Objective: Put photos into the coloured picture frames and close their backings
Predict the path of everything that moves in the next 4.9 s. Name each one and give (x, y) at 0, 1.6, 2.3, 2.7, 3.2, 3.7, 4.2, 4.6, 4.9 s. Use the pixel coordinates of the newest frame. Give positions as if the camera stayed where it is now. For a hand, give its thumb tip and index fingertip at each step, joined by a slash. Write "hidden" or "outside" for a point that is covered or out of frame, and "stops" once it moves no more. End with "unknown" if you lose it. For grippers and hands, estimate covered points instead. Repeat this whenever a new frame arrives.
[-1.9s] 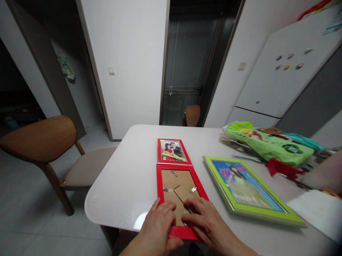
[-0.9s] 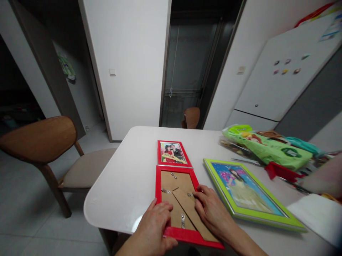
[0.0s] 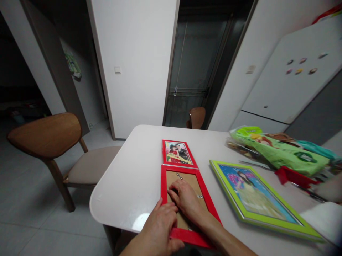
red picture frame with purple wedding photo: (186, 199) (221, 189) (267, 190) (257, 189) stops
red picture frame for red-dress couple photo: (178, 153) (178, 153) (178, 153) (178, 153) (181, 180) (183, 196) (171, 187) (174, 194) (175, 196)
photo of couple in red dress and dark suit: (178, 152) (178, 152) (178, 152) (178, 152) (180, 178) (181, 192) hidden hidden hidden
left hand: (183, 252)/(180, 230) (254, 237)/(219, 200) (277, 224)/(259, 194) (224, 195)/(222, 177) (195, 225)/(189, 195) (214, 248)/(205, 227) (155, 205)/(150, 187) (158, 220)/(155, 202) (170, 230)/(168, 205)
right hand: (171, 189)/(170, 192) (229, 195)/(216, 193) (280, 183)/(271, 179) (276, 178)/(271, 174) (206, 192)/(206, 180) (219, 193)/(216, 180) (184, 206)/(180, 192) (186, 214)/(179, 203) (180, 217)/(171, 212)

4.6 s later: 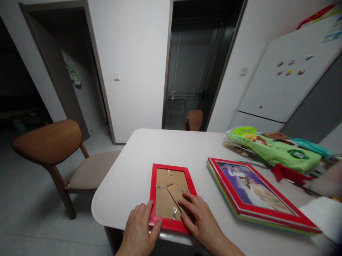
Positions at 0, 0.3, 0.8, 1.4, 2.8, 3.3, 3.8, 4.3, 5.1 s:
red picture frame for red-dress couple photo: (173, 195) (174, 196) (176, 197) (175, 197) (175, 200) (178, 195) (185, 197) (184, 196) (186, 198)
brown backing board with stand and clips: (173, 193) (173, 192) (175, 195) (172, 195) (171, 190) (140, 192) (138, 195) (131, 194) (131, 194)
photo of couple in red dress and dark suit: hidden hidden hidden hidden hidden (176, 194) (183, 195) (162, 187) (158, 194)
left hand: (157, 219)/(154, 202) (169, 229)/(167, 204) (172, 232)/(168, 214) (170, 234)/(166, 220) (166, 209)/(162, 190) (131, 185)/(128, 179) (138, 189)/(135, 175) (160, 188)/(163, 174) (144, 203)/(145, 192)
right hand: (184, 213)/(177, 202) (178, 216)/(170, 212) (188, 193)/(183, 190) (173, 188)/(169, 186) (178, 194)/(175, 184) (192, 192)/(191, 181) (201, 190)/(198, 174) (198, 186)/(200, 173) (197, 191)/(196, 181)

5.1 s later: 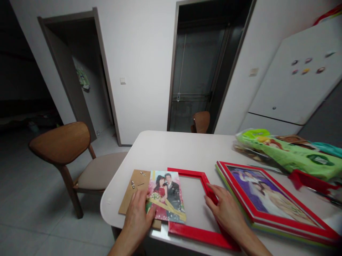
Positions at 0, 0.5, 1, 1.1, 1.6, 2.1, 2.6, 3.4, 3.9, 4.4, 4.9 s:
brown backing board with stand and clips: (137, 193) (137, 193) (137, 193) (137, 193) (137, 193) (137, 193) (142, 194) (196, 200) (195, 196) stops
photo of couple in red dress and dark suit: (166, 196) (165, 196) (185, 181) (189, 190) (196, 199) (193, 200) (193, 200) hidden hidden hidden hidden
left hand: (152, 205)/(153, 194) (175, 229)/(174, 201) (176, 196)/(173, 179) (179, 197)/(172, 180) (185, 225)/(185, 202) (184, 227)/(184, 204) (131, 229)/(134, 203) (191, 230)/(187, 203) (191, 224)/(190, 206) (196, 244)/(189, 216) (196, 244)/(188, 221)
right hand: (206, 195)/(205, 185) (177, 192)/(174, 184) (190, 185)/(185, 180) (198, 188)/(193, 178) (207, 189)/(199, 180) (202, 190)/(201, 183) (147, 219)/(147, 198) (216, 223)/(207, 205) (213, 220)/(205, 207) (207, 197)/(203, 193) (203, 227)/(192, 218)

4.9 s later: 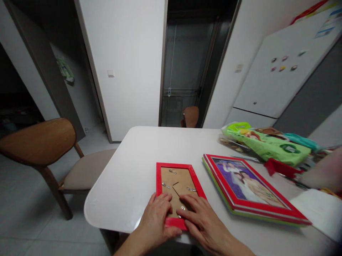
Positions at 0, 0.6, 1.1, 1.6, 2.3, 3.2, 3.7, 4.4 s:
red picture frame with purple wedding photo: (246, 183) (246, 183) (246, 183) (246, 183) (246, 183) (261, 212) (178, 169) (172, 152)
red picture frame for red-dress couple photo: (180, 193) (180, 193) (179, 193) (180, 193) (216, 176) (253, 180) (177, 151) (179, 158)
green picture frame with photo: (218, 188) (218, 188) (218, 188) (218, 188) (218, 188) (264, 216) (179, 171) (172, 169)
brown backing board with stand and clips: (179, 191) (178, 188) (177, 190) (178, 194) (215, 169) hidden hidden hidden
photo of couple in red dress and dark suit: hidden hidden hidden hidden hidden (253, 179) (177, 149) (179, 155)
left hand: (182, 237)/(174, 215) (179, 238)/(173, 217) (178, 236)/(172, 219) (182, 240)/(175, 211) (205, 202)/(191, 180) (242, 198)/(225, 178) unknown
right hand: (188, 219)/(178, 211) (179, 202)/(170, 195) (168, 187)/(163, 187) (173, 167)/(174, 169) (211, 179)/(202, 179) (276, 183)/(261, 181) (190, 156)/(185, 153) (185, 142)/(196, 114)

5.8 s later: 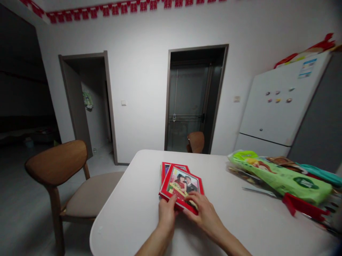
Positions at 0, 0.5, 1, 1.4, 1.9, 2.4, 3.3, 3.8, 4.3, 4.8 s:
red picture frame for red-dress couple photo: (182, 187) (200, 243) (188, 247) (187, 244) (185, 241) (185, 241) (185, 241) (187, 243) (189, 247) (189, 247)
brown backing board with stand and clips: hidden (199, 238) (187, 238) (186, 233) (180, 233) (178, 232) (183, 232) (182, 234) (179, 228) (173, 229)
right hand: (187, 206)/(186, 197) (226, 225)/(219, 211) (212, 245)/(203, 223) (206, 236)/(198, 229) (180, 233)/(175, 229) (178, 212)/(177, 211) outside outside/(183, 242) (189, 241)/(181, 222) (197, 231)/(190, 226)

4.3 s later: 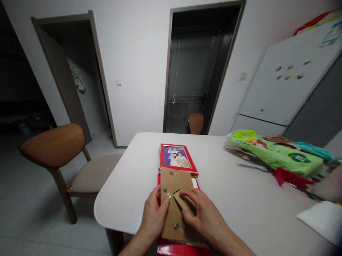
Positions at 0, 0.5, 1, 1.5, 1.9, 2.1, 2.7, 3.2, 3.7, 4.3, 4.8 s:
red picture frame for red-dress couple photo: (184, 215) (184, 215) (184, 215) (184, 215) (191, 215) (193, 215) stops
brown backing board with stand and clips: (180, 203) (173, 203) (140, 200) (138, 196) stops
photo of couple in red dress and dark suit: hidden hidden (187, 215) (187, 215) (190, 215) (190, 211) (161, 208) (165, 211) (163, 203) (201, 213) (197, 213)
left hand: (168, 198)/(165, 185) (164, 194)/(166, 193) (133, 191)/(135, 192) (158, 210)/(155, 190) (188, 243)/(180, 208) (208, 237)/(186, 195) (148, 199)/(145, 181) (145, 208)/(147, 190) (168, 230)/(173, 201) (176, 216)/(174, 196) (188, 248)/(186, 218)
right hand: (186, 210)/(179, 195) (194, 202)/(187, 197) (196, 209)/(194, 208) (211, 194)/(213, 187) (208, 206)/(204, 190) (205, 197)/(202, 180) (211, 201)/(209, 192) (211, 201)/(210, 193) (175, 193)/(169, 187) (209, 197)/(201, 185) (203, 196)/(198, 189)

